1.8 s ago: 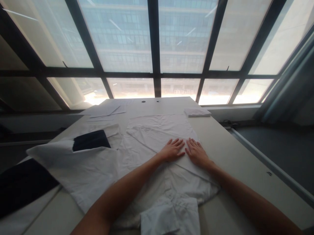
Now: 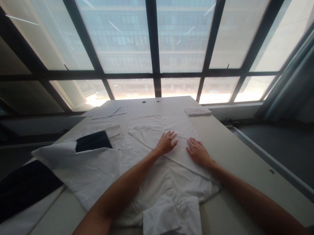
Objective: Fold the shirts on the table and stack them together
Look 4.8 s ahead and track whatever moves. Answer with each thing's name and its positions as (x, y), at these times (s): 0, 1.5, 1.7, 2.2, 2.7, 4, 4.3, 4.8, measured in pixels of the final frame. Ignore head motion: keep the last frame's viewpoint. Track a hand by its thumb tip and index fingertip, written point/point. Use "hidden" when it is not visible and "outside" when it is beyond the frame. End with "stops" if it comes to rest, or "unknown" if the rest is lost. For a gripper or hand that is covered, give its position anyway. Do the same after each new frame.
left hand: (176, 141)/(177, 134) (185, 151)/(187, 143) (185, 151)/(187, 143) (185, 151)/(187, 143) (184, 151)/(188, 142) (184, 149)/(187, 141) (176, 144)/(177, 137) (163, 135)/(162, 130)
right hand: (188, 148)/(188, 140) (185, 153)/(186, 144) (190, 160)/(188, 149) (197, 169)/(192, 156) (184, 149)/(183, 140) stops

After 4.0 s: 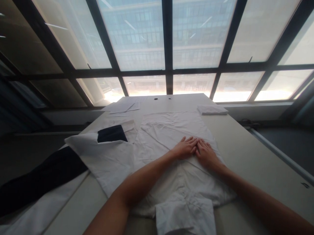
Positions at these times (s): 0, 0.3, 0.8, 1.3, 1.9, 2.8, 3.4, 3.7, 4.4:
left hand: (197, 148)/(200, 140) (188, 142)/(189, 135) (175, 132)/(174, 127) (175, 132)/(174, 127) (191, 147)/(194, 139) (156, 125)/(152, 122) (188, 147)/(189, 137) (176, 140)/(178, 134) (165, 135)/(168, 133)
right hand: (197, 149)/(196, 141) (197, 149)/(197, 141) (196, 149)/(196, 140) (207, 142)/(212, 136) (198, 146)/(197, 138) stops

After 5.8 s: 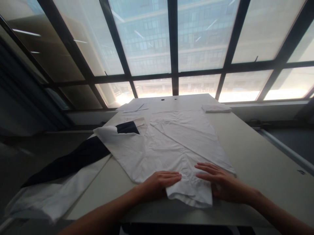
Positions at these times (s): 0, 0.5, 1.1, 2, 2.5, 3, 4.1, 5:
left hand: (176, 193)/(185, 180) (173, 162)/(167, 171) (169, 163)/(168, 149) (184, 180)/(185, 160) (173, 181)/(172, 161) (182, 164)/(186, 151) (179, 168)/(183, 154) (182, 172)/(181, 155)
right hand: (210, 189)/(196, 177) (201, 163)/(205, 171) (203, 165)/(207, 169) (186, 175)/(186, 158) (189, 173)/(187, 158) (181, 159)/(176, 148) (191, 153)/(189, 144) unknown

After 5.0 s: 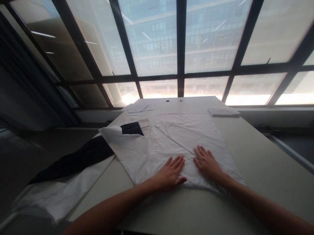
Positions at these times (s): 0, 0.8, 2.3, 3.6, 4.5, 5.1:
left hand: (187, 180)/(186, 161) (177, 166)/(177, 154) (119, 117)/(117, 110) (187, 181)/(196, 178) (150, 163)/(152, 155) (154, 167)/(158, 168)

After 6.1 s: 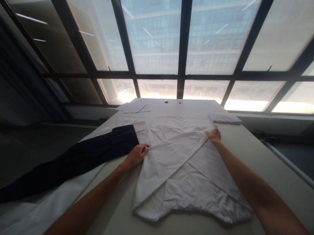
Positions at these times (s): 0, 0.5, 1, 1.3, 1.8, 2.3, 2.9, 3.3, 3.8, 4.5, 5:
left hand: (149, 149)/(150, 147) (147, 149)/(151, 146) (146, 150)/(150, 146) (163, 168)/(163, 156) (158, 175)/(159, 161) (165, 170)/(170, 158) (168, 153)/(168, 144) (168, 154)/(168, 144) unknown
right hand: (207, 131)/(213, 125) (188, 133)/(191, 128) (195, 131)/(199, 126) (195, 131)/(199, 127) (195, 131)/(200, 126) (188, 133)/(190, 126) (167, 150)/(165, 141) (176, 142)/(176, 134) (187, 134)/(188, 128) (197, 128)/(202, 123) (169, 151)/(168, 141)

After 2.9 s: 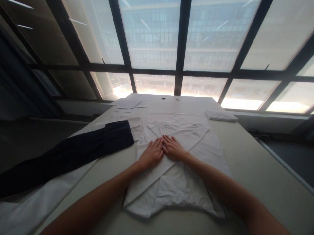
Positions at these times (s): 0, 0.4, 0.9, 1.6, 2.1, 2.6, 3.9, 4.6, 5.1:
right hand: (162, 147)/(160, 138) (171, 139)/(172, 131) (183, 131)/(184, 125) (193, 125)/(198, 120) (164, 148)/(164, 138) (191, 133)/(193, 127) stops

